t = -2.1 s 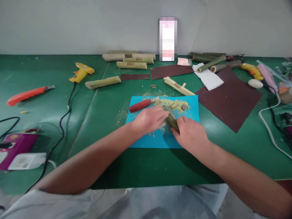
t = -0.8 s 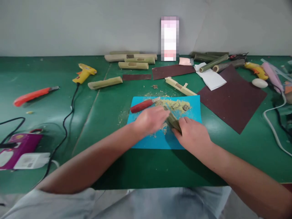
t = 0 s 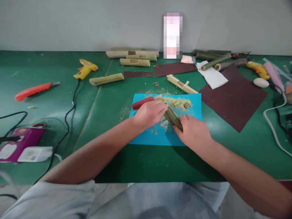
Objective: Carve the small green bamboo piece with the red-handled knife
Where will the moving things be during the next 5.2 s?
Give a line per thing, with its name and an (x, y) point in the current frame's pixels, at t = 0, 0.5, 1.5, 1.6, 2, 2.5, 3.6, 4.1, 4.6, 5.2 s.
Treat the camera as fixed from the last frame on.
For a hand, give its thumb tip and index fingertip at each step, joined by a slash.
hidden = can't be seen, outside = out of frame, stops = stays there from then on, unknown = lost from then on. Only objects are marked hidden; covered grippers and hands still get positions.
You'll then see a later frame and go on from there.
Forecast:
left hand: (169, 113)/(170, 113) (169, 113)/(169, 114) (171, 117)/(170, 119) (169, 112)/(169, 113) (171, 117)/(171, 118) (169, 114)/(170, 114) (169, 113)/(169, 114) (171, 117)/(171, 119) (173, 121)/(170, 124) (173, 120)/(171, 121)

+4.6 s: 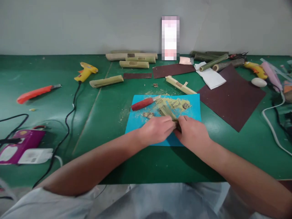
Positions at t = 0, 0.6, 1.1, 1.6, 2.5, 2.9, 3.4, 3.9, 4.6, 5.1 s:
left hand: (172, 120)/(169, 124) (172, 119)/(171, 121) (169, 111)/(169, 113) (172, 118)/(171, 121) (170, 116)/(170, 117) (168, 112)/(168, 113) (169, 113)/(169, 114) (169, 116)/(172, 115) (170, 117)/(170, 119) (173, 121)/(169, 125)

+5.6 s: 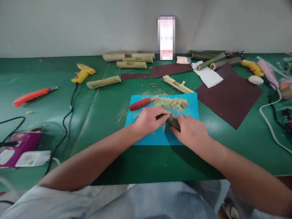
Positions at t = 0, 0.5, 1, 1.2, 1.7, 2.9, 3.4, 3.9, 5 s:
small dark brown sandpaper scrap: (160, 116) (158, 111) (156, 106) (158, 110) (161, 106) (166, 108) (169, 112) (163, 106) (163, 105)
left hand: (169, 116)/(172, 116) (165, 105)/(165, 112) (164, 106)/(161, 110) (165, 110)/(165, 111) (161, 106)/(164, 110) (165, 112)/(166, 112) (168, 115)/(166, 119) (167, 113)/(163, 118) (164, 110)/(163, 113)

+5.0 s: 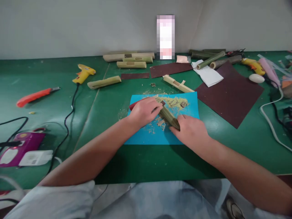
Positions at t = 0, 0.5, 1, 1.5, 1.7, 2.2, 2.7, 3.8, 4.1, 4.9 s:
small dark brown sandpaper scrap: (162, 104) (158, 102) (156, 107) (161, 109) (161, 109) (152, 103) (155, 107) (151, 110) (152, 110) (153, 111)
left hand: (164, 110)/(163, 112) (155, 99)/(157, 102) (160, 106)/(161, 107) (163, 114)/(163, 112) (163, 115)/(164, 113) (161, 104)/(158, 103) (163, 109)/(163, 107) (160, 112)/(158, 114) (167, 115)/(167, 117) (160, 111)/(163, 110)

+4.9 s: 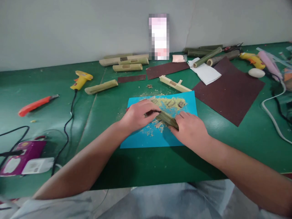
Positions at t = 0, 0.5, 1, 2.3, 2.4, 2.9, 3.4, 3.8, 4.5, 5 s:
left hand: (158, 112)/(161, 112) (158, 113)/(161, 114) (157, 112)/(159, 114) (161, 113)/(164, 113) (160, 112)/(163, 113) (161, 114)/(163, 115) (163, 118)/(165, 119) (162, 116)/(163, 118) (161, 116)/(163, 117) (160, 114)/(162, 116)

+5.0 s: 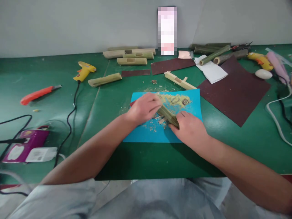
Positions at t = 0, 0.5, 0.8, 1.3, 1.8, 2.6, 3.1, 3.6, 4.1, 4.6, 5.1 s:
small dark brown sandpaper scrap: hidden hidden hidden hidden hidden (155, 104) (154, 98) (156, 96) (156, 99) (155, 103) (156, 104)
left hand: (165, 111)/(166, 113) (164, 111)/(166, 112) (162, 110)/(164, 112) (164, 114)/(166, 115) (162, 107)/(163, 110) (161, 105)/(162, 103) (159, 100)/(158, 97) (156, 93)/(158, 97) (160, 101)/(157, 101) (160, 104)/(161, 100) (162, 105)/(162, 108)

